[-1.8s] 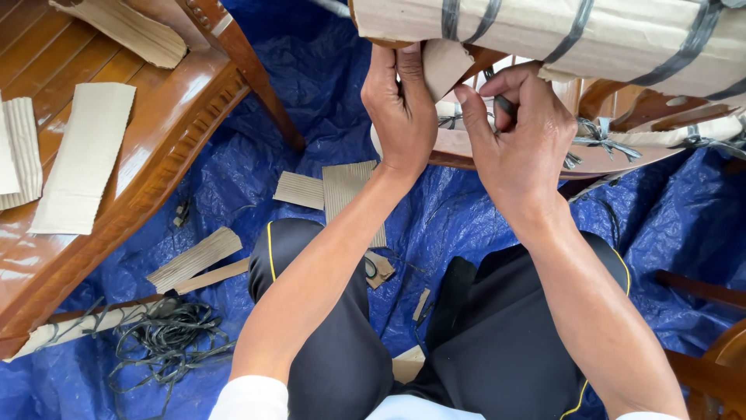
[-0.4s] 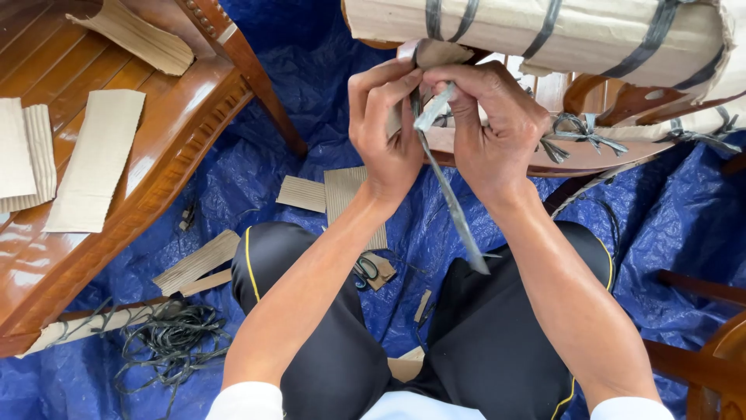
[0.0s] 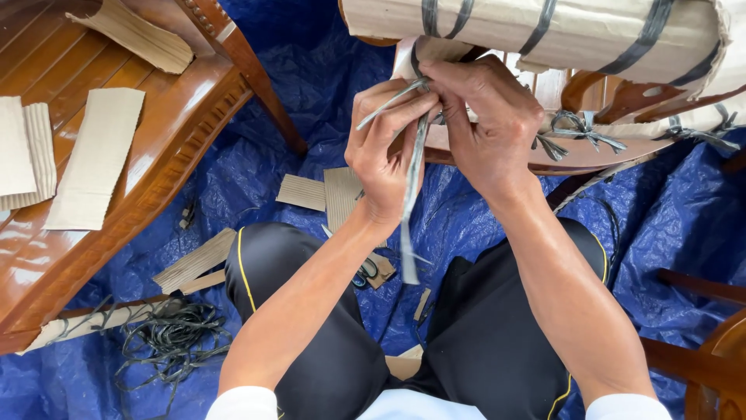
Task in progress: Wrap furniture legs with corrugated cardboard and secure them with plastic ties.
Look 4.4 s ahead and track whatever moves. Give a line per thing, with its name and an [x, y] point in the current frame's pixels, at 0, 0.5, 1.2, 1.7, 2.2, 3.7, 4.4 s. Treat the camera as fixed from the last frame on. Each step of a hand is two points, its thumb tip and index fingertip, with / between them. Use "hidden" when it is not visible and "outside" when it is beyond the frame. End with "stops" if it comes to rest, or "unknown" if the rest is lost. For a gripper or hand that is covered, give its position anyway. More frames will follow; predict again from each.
dark gray plastic tie: [420, 126] [453, 104] [440, 111] [456, 77] [466, 69] [448, 79] [426, 66]
left hand: [433, 107]/[430, 97] [370, 86]/[383, 68] [441, 65]/[422, 97] [395, 73]/[405, 78] [380, 47]/[383, 56] [442, 80]/[435, 73] [405, 65]/[415, 70]
right hand: [438, 80]/[432, 66] [432, 95]/[425, 88] [444, 75]/[457, 89] [467, 81]/[482, 87] [498, 77]/[503, 78] [455, 78]/[467, 68] [453, 83]/[465, 89]

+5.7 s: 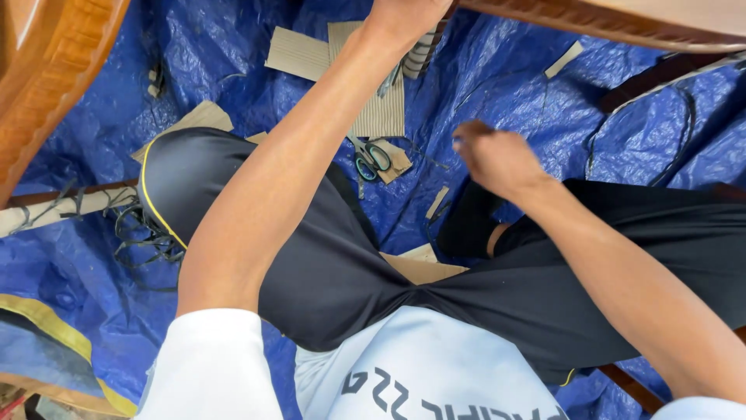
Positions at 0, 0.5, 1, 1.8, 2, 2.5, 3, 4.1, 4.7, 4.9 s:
dark gray plastic tie: hidden hidden [442, 83] outside outside outside outside outside outside outside
right hand: [456, 144]/[459, 136] [415, 161]/[415, 158] [478, 85]/[479, 95] outside outside outside outside [452, 38]/[451, 23] [427, 27]/[439, 17] [426, 43]/[437, 32]

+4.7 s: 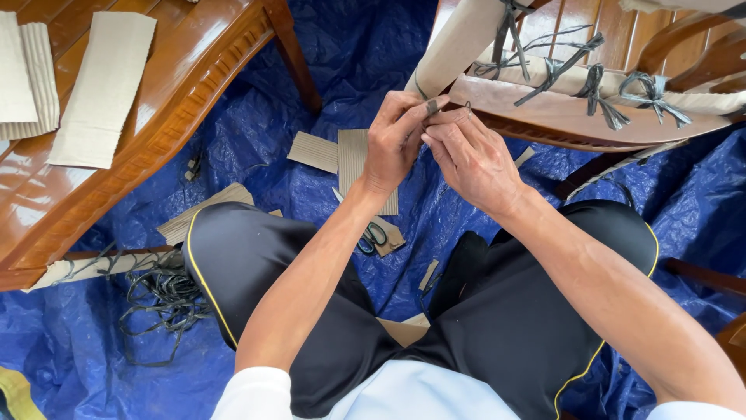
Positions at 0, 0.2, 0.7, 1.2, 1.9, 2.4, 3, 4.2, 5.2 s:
dark gray plastic tie: [429, 105] [424, 113] [412, 127] [414, 121] [417, 106] [418, 115] [432, 106] [435, 95] [418, 100]
left hand: [427, 115]/[438, 94] [432, 117]/[441, 104] [436, 118]/[433, 107] [427, 123]/[420, 114] [444, 136]/[438, 128] [424, 113]/[426, 99] [431, 110]/[436, 111] [386, 52]/[394, 61] [380, 74]/[391, 82]
right hand: [426, 140]/[434, 135] [425, 150]/[433, 144] [424, 207]/[426, 203] [440, 116]/[436, 102] [443, 131]/[425, 109] [441, 121]/[433, 106] [441, 113]/[448, 109] [461, 127]/[465, 113] [438, 110]/[429, 94]

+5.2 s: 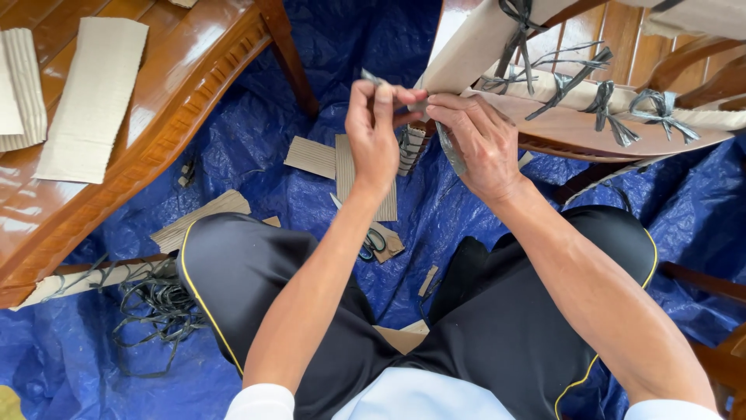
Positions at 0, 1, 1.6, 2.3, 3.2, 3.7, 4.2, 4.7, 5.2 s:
dark gray plastic tie: [420, 107] [442, 119] [439, 116] [430, 92] [504, 85] stops
long dark gray plastic tie: [621, 196] [621, 196] [621, 196] [621, 196] [621, 196] [621, 196] [725, 247] [395, 160] [316, 283]
left hand: [384, 85]/[394, 93] [426, 110]/[438, 91] [437, 96]/[427, 99] [419, 78]/[419, 81] [375, 220]/[374, 214] [358, 253]/[356, 248] [338, 255]/[339, 254] [387, 232]/[389, 235] [206, 190]/[214, 226]
right hand: [443, 122]/[434, 107] [448, 121]/[440, 108] [443, 99]/[451, 98] [454, 103]/[464, 104] [593, 327]/[597, 325] [533, 289]/[544, 284] [514, 268]/[532, 262] [582, 345]/[597, 322] [452, 335]/[452, 320]

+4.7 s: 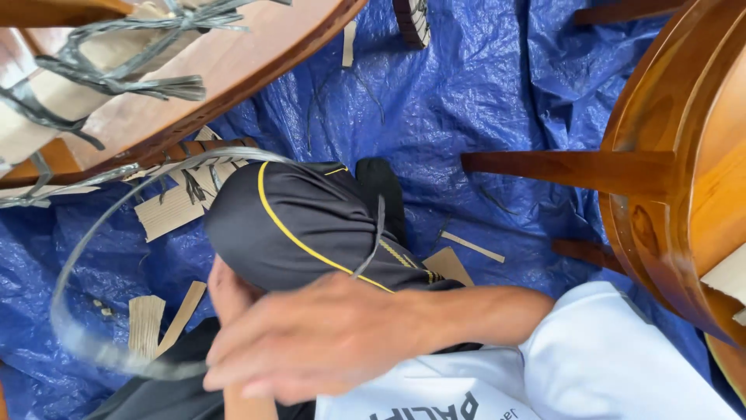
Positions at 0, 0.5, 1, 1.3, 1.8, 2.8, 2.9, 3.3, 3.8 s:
long dark gray plastic tie: [82, 257] outside outside [67, 378] outside outside outside outside outside
scissors with gray and teal handles: [168, 309] [168, 309] [168, 309] [168, 309] [224, 235] [246, 235] [210, 240] [77, 351] outside
left hand: [228, 254]/[242, 247] outside outside outside outside outside outside outside outside
right hand: [261, 382]/[239, 366] [250, 373]/[237, 364] [332, 263]/[329, 258] [314, 252]/[317, 239] [286, 217]/[282, 210] [278, 221]/[282, 220] [259, 231]/[256, 229] [171, 331]/[186, 316] [25, 349]/[102, 358]

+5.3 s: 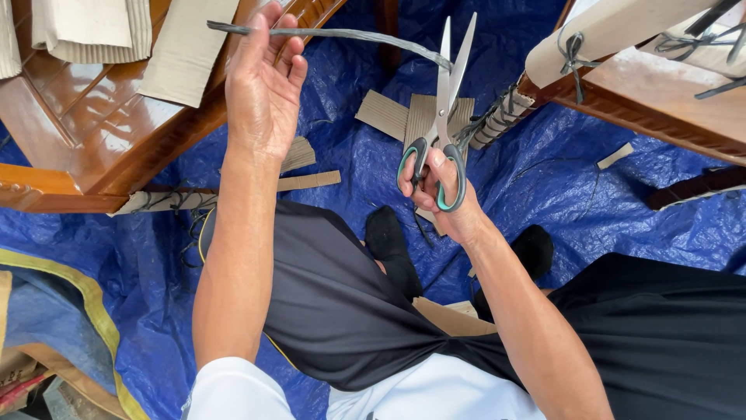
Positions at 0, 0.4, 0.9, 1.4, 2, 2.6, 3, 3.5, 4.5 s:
curved corrugated cardboard strip: [606, 30] [606, 30] [606, 30] [606, 30] [606, 30] [641, 27] [627, 26] [649, 17] [649, 17]
long dark gray plastic tie: [356, 35] [359, 41] [347, 47] [334, 45] [419, 101] [615, 157] [622, 125] [632, 71] outside
scissors with gray and teal handles: [441, 126] [453, 128] [458, 130] [455, 132] [447, 219] stops
left hand: [253, 24]/[276, 8] [256, 31]/[276, 15] [242, 33]/[261, 17] [241, 33]/[261, 17] [413, 73]/[436, 78] outside outside outside outside
right hand: [438, 146]/[411, 181] [457, 144]/[423, 175] [459, 147]/[428, 177] [450, 152]/[433, 185] [460, 198]/[460, 199] [620, 148]/[600, 150] [630, 64]/[608, 65] [614, 135]/[622, 126] [613, 156]/[651, 117]

